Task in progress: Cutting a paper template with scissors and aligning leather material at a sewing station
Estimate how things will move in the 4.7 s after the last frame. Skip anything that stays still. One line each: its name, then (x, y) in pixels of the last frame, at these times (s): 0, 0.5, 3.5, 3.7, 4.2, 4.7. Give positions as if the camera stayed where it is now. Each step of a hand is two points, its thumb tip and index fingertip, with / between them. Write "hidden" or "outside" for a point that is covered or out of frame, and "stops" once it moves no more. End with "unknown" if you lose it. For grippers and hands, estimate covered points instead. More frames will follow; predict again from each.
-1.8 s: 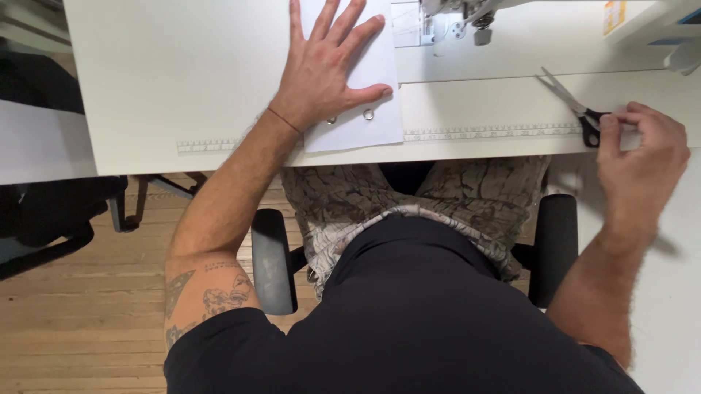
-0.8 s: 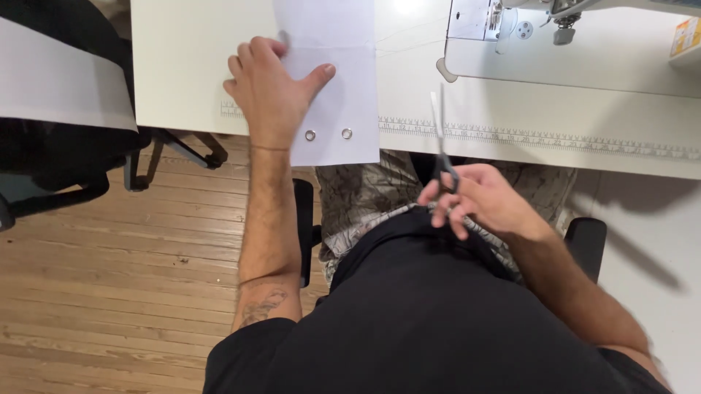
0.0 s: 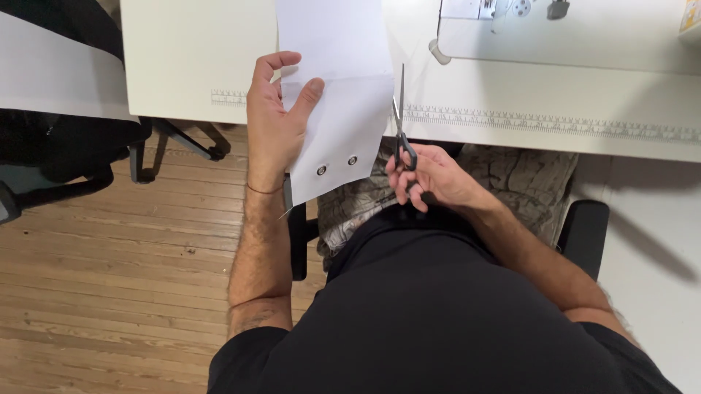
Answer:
black-handled scissors: (400, 134) (398, 131) outside stops
white fabric panel with eyelets: (337, 71) (343, 75) outside (369, 4) (396, 105) (418, 190)
left hand: (319, 80)/(298, 61) (326, 86)/(306, 71) (278, 175)/(251, 158) (248, 220)/(220, 211) (104, 305)/(58, 310) outside
right hand: (406, 156)/(390, 170) (397, 154)/(394, 166) (379, 154)/(387, 98) (388, 132)/(378, 107) unknown

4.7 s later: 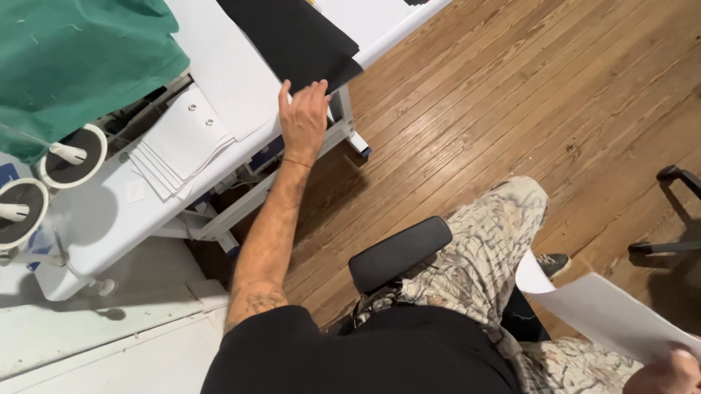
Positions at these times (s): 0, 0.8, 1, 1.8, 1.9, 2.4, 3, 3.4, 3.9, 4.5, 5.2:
white fabric panel with eyelets: (608, 312) outside outside outside outside outside outside outside outside (647, 269) (690, 293)
black leather rectangle: (294, 38) outside outside outside outside outside outside outside hidden hidden hidden
left hand: (323, 102)/(323, 86) outside outside outside outside outside (660, 393)/outside outside (627, 295)/(629, 292) (643, 224)/(631, 216) outside
right hand: (685, 355)/(664, 348) outside outside outside outside outside outside outside outside outside outside

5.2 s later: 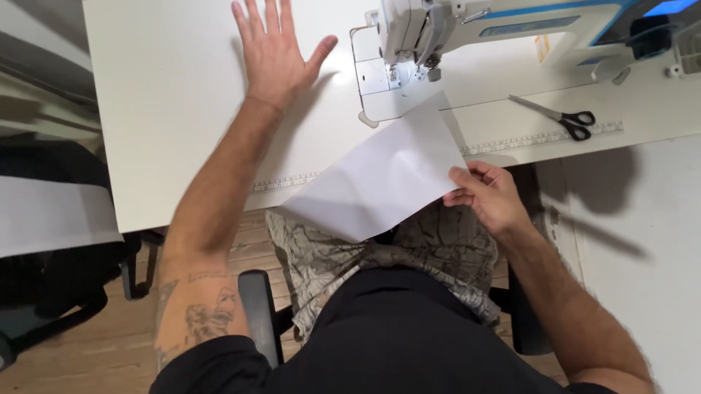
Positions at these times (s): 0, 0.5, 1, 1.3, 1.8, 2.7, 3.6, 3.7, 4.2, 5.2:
white fabric panel with eyelets: (383, 175) (428, 157) (372, 160) (388, 189) (350, 188) (367, 189) (343, 176) (342, 173) (346, 174) (352, 175)
black leather rectangle: hidden hidden hidden (389, 157) (351, 144) (359, 149) (349, 132) stops
left hand: (340, 53)/(300, 3) (352, 198)/(340, 190) (319, 167)/(311, 155) (290, 153)/(294, 148) (294, 196)/(296, 176) (299, 206)/(278, 184) (268, 161)/(242, 158) (276, 161)/(245, 159) (267, 162)/(256, 178) (268, 169)/(258, 180)
right hand: (451, 176)/(452, 178) (492, 168)/(492, 170) (462, 153)/(461, 153) (461, 145)/(457, 143) (469, 127)/(460, 124) (446, 158)/(454, 173) (434, 139)/(444, 135) (431, 138)/(440, 135) (432, 132)/(437, 132) (432, 122)/(441, 126)

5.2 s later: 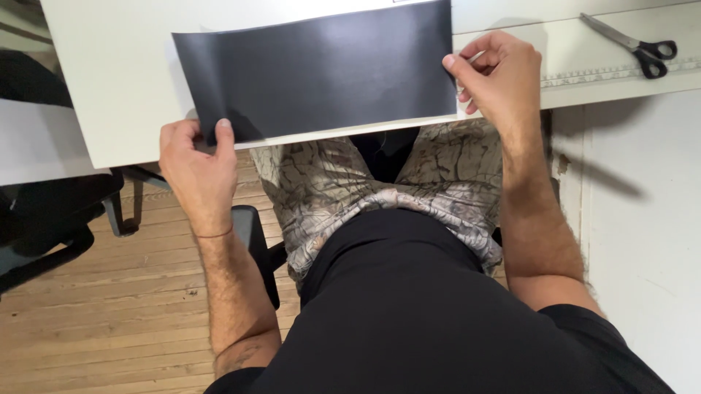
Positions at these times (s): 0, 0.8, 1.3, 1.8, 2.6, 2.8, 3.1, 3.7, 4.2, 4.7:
white fabric panel with eyelets: (334, 132) (327, 128) (332, 125) (187, 115) (186, 106) (184, 104) (179, 109) (178, 117) (171, 90) (153, 86)
black leather rectangle: (323, 73) (324, 71) (322, 63) (312, 84) (326, 98) (323, 89) (319, 79) (318, 83) (307, 75) (297, 81)
left hand: (222, 122)/(211, 137) (221, 116)/(207, 133) (247, 80)/(200, 69) (432, 38)/(401, 4) (433, 52)/(431, 46) (432, 46)/(428, 40) (419, 27)/(423, 15) (419, 12)/(410, 16) (413, 25)/outside (403, 29)/(374, 0)
right hand: (447, 59)/(459, 66) (450, 43)/(464, 62) (459, 85)/(472, 99) (438, 96)/(458, 104) (437, 51)/(443, 39) (438, 55)/(435, 44) (433, 101)/(437, 91) (433, 105)/(438, 94) (434, 92)/(439, 78) (423, 104)/(440, 100)

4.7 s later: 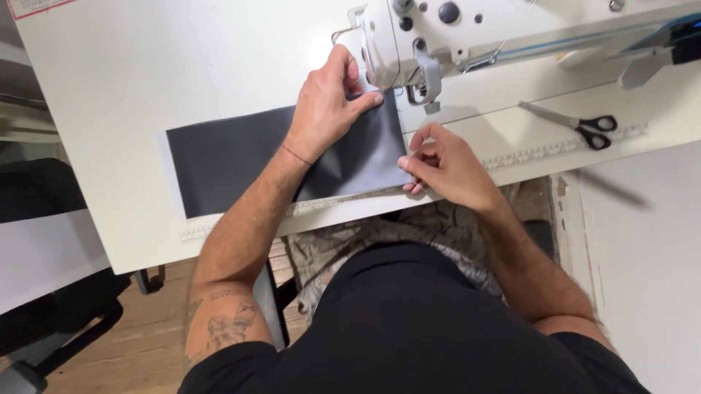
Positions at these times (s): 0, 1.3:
right hand: (400, 161)/(415, 156) (424, 149)/(436, 157)

